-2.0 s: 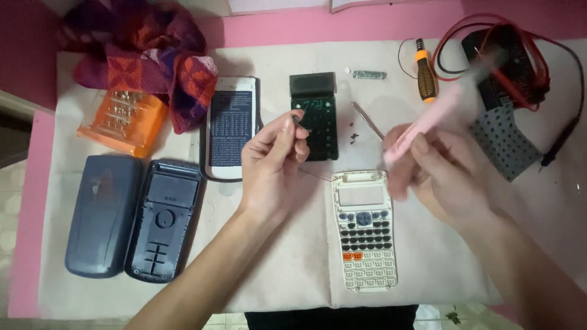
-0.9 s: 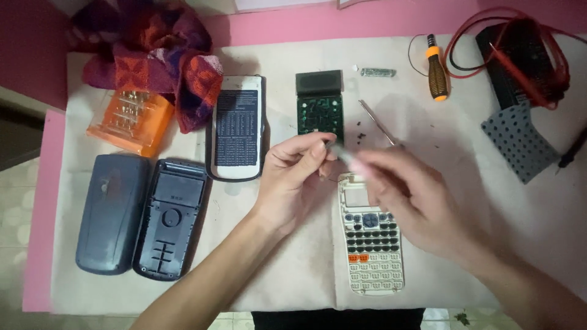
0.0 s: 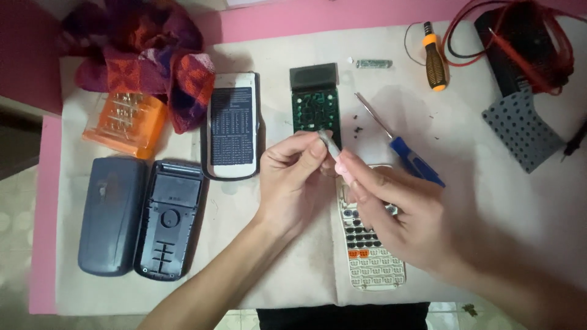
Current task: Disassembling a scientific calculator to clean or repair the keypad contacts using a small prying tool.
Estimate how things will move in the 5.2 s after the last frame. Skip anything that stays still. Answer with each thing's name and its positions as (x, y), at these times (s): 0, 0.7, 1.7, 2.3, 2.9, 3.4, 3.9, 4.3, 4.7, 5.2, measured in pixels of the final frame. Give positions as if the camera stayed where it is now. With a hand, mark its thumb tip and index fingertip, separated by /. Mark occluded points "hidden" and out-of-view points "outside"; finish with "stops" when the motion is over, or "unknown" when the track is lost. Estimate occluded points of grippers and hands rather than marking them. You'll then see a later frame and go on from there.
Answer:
pink craft knife: (347, 172) (398, 131) (428, 241) (421, 205) (380, 229) (375, 233) (383, 238) (384, 238) (384, 230) (378, 235)
small dark calculator key: (322, 137) hidden hidden (365, 192) hidden hidden hidden hidden (350, 212) (349, 213)
left hand: (320, 148)/(321, 140) (320, 148)/(326, 147) (364, 215)/(358, 202) (354, 198)/(361, 186) (327, 146)/(326, 162) (348, 181)/(332, 185) (347, 209)/(341, 202) (344, 204)/(339, 204) (342, 217)/(343, 217) (340, 214)/(342, 217)
right hand: (357, 187)/(345, 159) (389, 164)/(388, 131) (404, 235)/(374, 198) (369, 192)/(370, 180) (353, 227)/(359, 223) (355, 217)/(357, 223) (375, 213)/(362, 226) (375, 215)/(362, 225) (379, 219)/(367, 224) (370, 211)/(373, 227)

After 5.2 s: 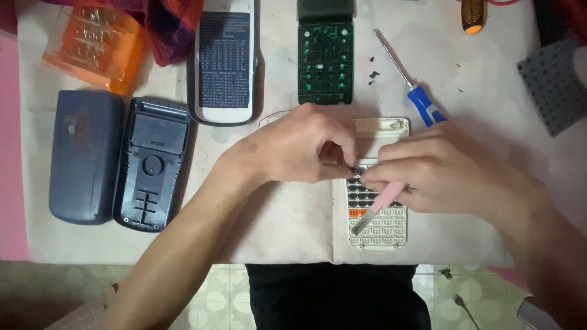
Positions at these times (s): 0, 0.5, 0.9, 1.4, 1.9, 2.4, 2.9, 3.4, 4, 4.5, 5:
pink craft knife: (386, 196) (380, 194) (382, 174) (376, 173) (374, 178) (385, 174) (380, 172) (376, 183) (382, 179) (384, 179) (383, 174)
small dark calculator key: (357, 171) (354, 169) (354, 153) (355, 153) hidden hidden hidden hidden hidden hidden hidden
white calculator front shell with keys: (377, 184) (375, 182) (375, 166) stops
left hand: (347, 171)/(349, 175) (349, 171)/(351, 174) (345, 156)/(347, 158) (355, 159)/(351, 156) (355, 159)/(356, 155) (354, 158)/(357, 154) (355, 157)/(357, 154) (355, 158)/(356, 154) stops
right hand: (380, 170)/(382, 187) (375, 180)/(366, 181) (374, 164)/(365, 157) (378, 156)/(369, 160) (387, 156)/(366, 164) (383, 162)/(374, 166) (382, 156)/(375, 163) (369, 181)/(384, 176) (379, 161)/(375, 167) (379, 160)/(374, 167) (383, 155)/(371, 163)

